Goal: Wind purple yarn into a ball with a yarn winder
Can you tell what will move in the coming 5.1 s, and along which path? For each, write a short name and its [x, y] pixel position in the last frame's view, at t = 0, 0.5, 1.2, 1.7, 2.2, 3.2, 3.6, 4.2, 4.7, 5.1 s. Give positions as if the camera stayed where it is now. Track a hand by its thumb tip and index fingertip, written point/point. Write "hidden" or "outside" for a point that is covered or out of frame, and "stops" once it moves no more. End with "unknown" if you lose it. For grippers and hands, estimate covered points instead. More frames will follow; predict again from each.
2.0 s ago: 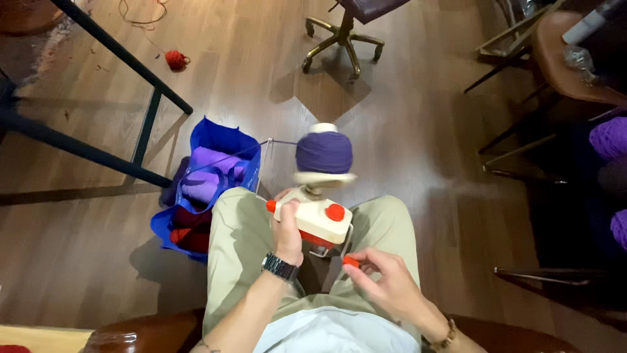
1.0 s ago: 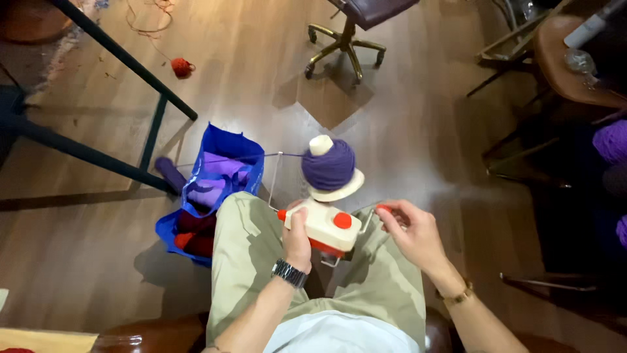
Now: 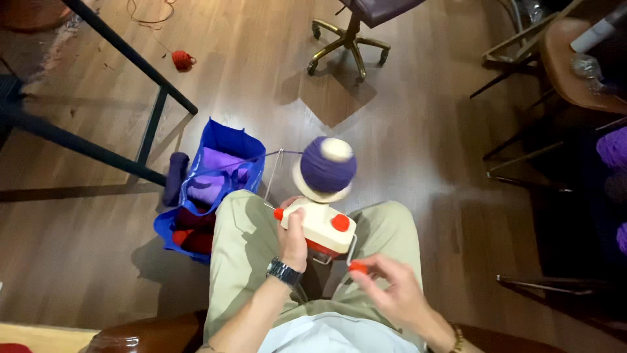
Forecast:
wound purple yarn ball: [328, 166] [339, 171] [337, 168] [323, 162] [326, 165] [329, 160] [335, 162] [339, 164] [334, 162] [341, 162]
loose dark purple yarn skein: [175, 177] [173, 190] [157, 197] [137, 231] [149, 219] [172, 197] [170, 192] [182, 161] [177, 181] [177, 186]
right hand: [353, 277]/[350, 268] [385, 221]/[384, 220] [386, 215]/[385, 209] [360, 251]/[356, 249] [351, 275]/[351, 265] [363, 249]/[363, 245] [380, 220]/[380, 213] [374, 227]/[370, 222] [349, 268]/[348, 269] [390, 209]/[388, 204]

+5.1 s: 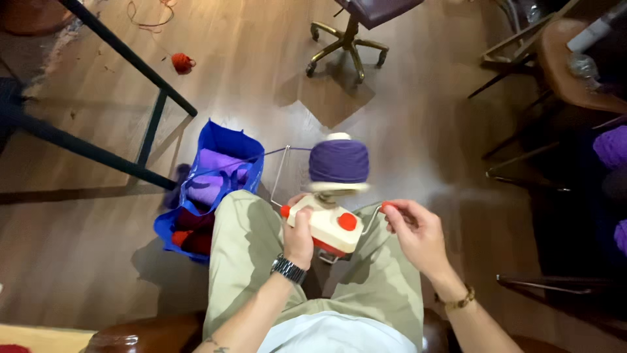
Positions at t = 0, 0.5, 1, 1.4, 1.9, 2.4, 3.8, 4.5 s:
loose dark purple yarn skein: [177, 186] [178, 170] [180, 175] [185, 177] [178, 183] [175, 188] [174, 198] [173, 190]
right hand: [388, 209]/[386, 204] [355, 264]/[351, 258] [379, 229]/[375, 220] [367, 247]/[360, 242] [362, 263]/[357, 252] [387, 216]/[383, 212] [364, 248]/[359, 248] [352, 272]/[349, 267]

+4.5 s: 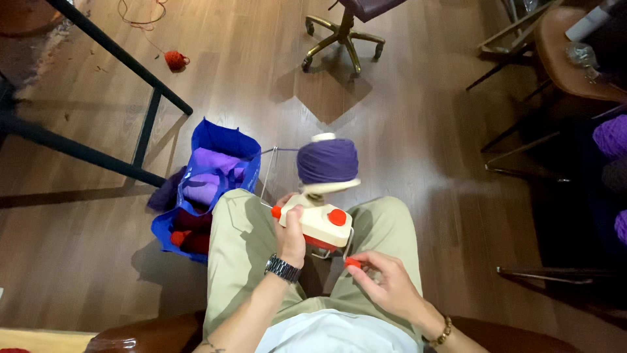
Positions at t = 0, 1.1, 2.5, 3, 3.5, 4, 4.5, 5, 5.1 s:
loose dark purple yarn skein: [167, 192] [165, 200] [181, 190] [174, 198] [158, 215] [185, 194] [179, 200] [173, 206] [168, 209]
right hand: [351, 270]/[347, 265] [371, 215]/[369, 211] [352, 253]/[350, 246] [375, 197]/[373, 190] [351, 254]/[350, 248] [374, 213]/[372, 206] [356, 225]/[354, 222] [352, 246]/[350, 239] [345, 255]/[343, 249]

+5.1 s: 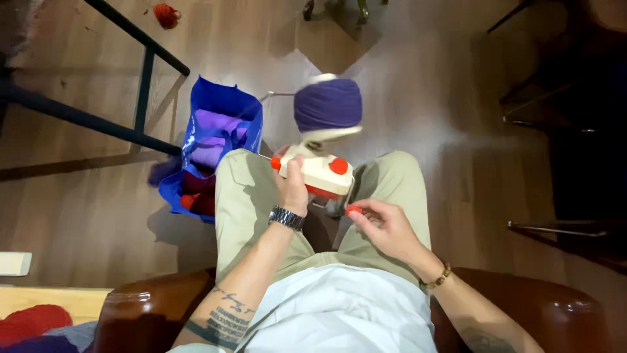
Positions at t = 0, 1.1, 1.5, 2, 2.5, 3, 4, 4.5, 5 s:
cream and red yarn winder: [317, 173] [322, 174] [317, 175] [323, 179] [317, 172] [321, 180] [321, 183] [327, 178] [334, 180]
wound purple yarn ball: [328, 106] [323, 107] [331, 111] [328, 112] [322, 106] [327, 113] [324, 117] [337, 109] [342, 113]
loose dark purple yarn skein: [164, 171] [179, 134] [172, 139] [174, 159] [167, 179] [159, 201] [241, 120] [261, 137] [280, 152]
left hand: [300, 156]/[293, 148] [302, 161]/[297, 150] [303, 159]/[299, 150] [305, 165]/[298, 153] [299, 154]/[295, 148] [303, 167]/[301, 156] [303, 169]/[303, 158] [307, 160]/[304, 146] [313, 167]/[315, 153]
right hand: [350, 213]/[348, 207] [370, 166]/[372, 162] [366, 190]/[366, 181] [369, 171]/[368, 166] [351, 215]/[351, 206] [383, 156]/[382, 149] [381, 159]/[380, 152] [356, 217]/[353, 211] [400, 158]/[399, 151]

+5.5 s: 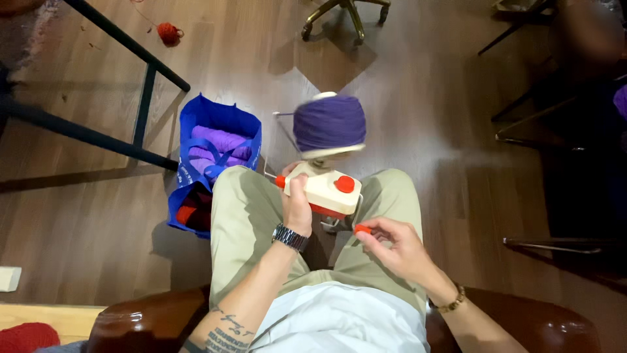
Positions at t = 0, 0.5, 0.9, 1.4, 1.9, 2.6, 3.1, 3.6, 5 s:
cream and red yarn winder: [323, 190] [327, 197] [322, 193] [327, 200] [322, 196] [325, 199] [327, 201] [328, 202] [336, 200]
wound purple yarn ball: [329, 124] [330, 132] [328, 128] [332, 134] [331, 131] [331, 138] [335, 139] [331, 140] [342, 135]
loose dark purple yarn skein: [279, 181] [280, 194] [280, 145] [283, 177] [295, 164] [276, 167] [264, 168] [284, 160] hidden
left hand: [306, 176]/[306, 166] [307, 184]/[306, 172] [304, 181]/[302, 169] [309, 186]/[310, 175] [301, 182]/[303, 171] [307, 183]/[308, 174] [310, 188]/[307, 177] [310, 191]/[310, 180] [317, 185]/[316, 174]
right hand: [358, 236]/[356, 228] [387, 184]/[387, 175] [356, 233]/[356, 227] [389, 182]/[388, 174] [354, 242]/[351, 237] [379, 200]/[378, 191] [364, 224]/[363, 219] [387, 188]/[386, 179] [392, 184]/[391, 176]

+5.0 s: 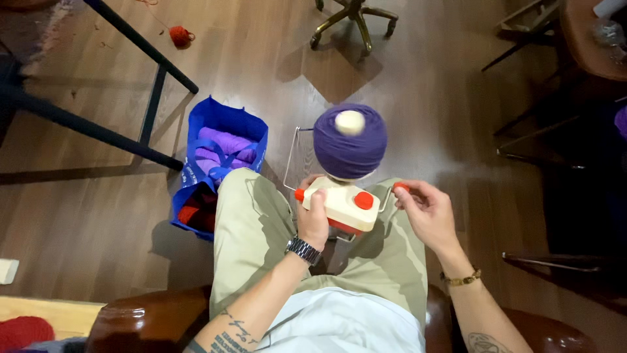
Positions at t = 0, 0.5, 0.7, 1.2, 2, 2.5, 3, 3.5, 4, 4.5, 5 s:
cream and red yarn winder: [341, 205] [335, 198] [329, 197] [337, 203] [334, 198] [342, 202] [338, 201] [332, 196] [341, 206] [331, 199] [337, 204]
wound purple yarn ball: [350, 141] [341, 136] [336, 138] [342, 142] [338, 135] [350, 137] [346, 136] [336, 130] [348, 143] [337, 133] [351, 141]
loose dark purple yarn skein: hidden hidden hidden [278, 181] hidden hidden [289, 189] [294, 164] [290, 181] [287, 177] [292, 168]
left hand: [323, 189]/[322, 179] [314, 185]/[315, 173] [308, 187]/[310, 178] [318, 190]/[319, 180] [316, 184]/[316, 174] [321, 189]/[321, 176] [318, 188]/[319, 177] [314, 183]/[315, 172] [322, 193]/[322, 183] [311, 185]/[311, 174] [319, 190]/[318, 179]
right hand: [397, 191]/[396, 183] [378, 235]/[375, 225] [364, 244]/[360, 238] [395, 183]/[394, 178] [373, 226]/[371, 221] [402, 200]/[401, 191] [383, 209]/[382, 206] [375, 221]/[375, 208] [396, 188]/[395, 184] [368, 230]/[365, 225] [388, 216]/[388, 207]

